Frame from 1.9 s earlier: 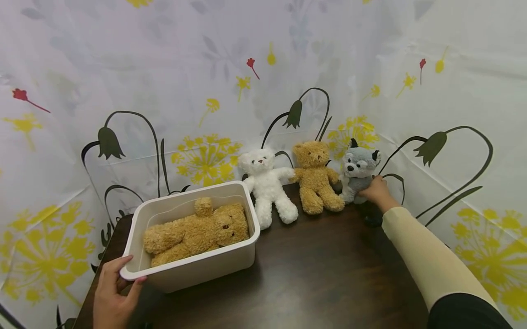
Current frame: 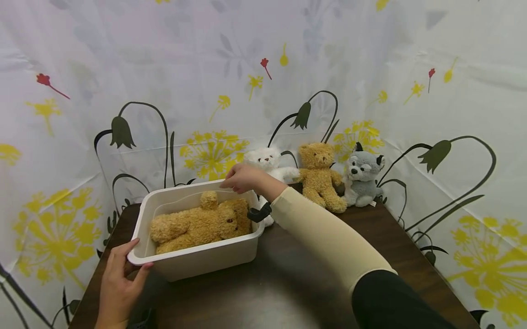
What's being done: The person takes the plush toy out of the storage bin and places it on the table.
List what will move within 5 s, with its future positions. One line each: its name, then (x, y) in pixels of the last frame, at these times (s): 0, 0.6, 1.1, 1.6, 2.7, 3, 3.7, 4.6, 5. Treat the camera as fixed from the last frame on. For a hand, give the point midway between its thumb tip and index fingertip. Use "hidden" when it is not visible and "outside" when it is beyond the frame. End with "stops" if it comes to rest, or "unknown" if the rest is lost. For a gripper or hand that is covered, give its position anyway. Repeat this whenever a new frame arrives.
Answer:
golden-brown fluffy teddy bear: (205, 226) (205, 226) (205, 226) (205, 226) (198, 223) (197, 221) (211, 205) (237, 178) (258, 174)
right hand: (216, 186) (211, 204) (220, 223) (220, 223) (206, 197) (206, 197) (206, 174) (250, 144) (273, 138)

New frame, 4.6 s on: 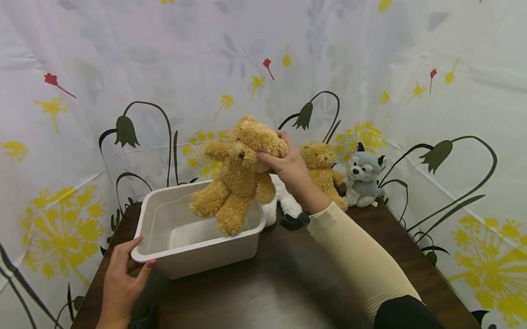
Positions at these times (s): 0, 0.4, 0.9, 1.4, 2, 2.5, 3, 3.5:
golden-brown fluffy teddy bear: (240, 177) (260, 173) (303, 175) (350, 186) (379, 199) (382, 211) (380, 214) (380, 215)
right hand: (252, 143) (275, 138) (317, 141) (365, 152) (388, 172) (389, 182) (387, 193) (399, 189)

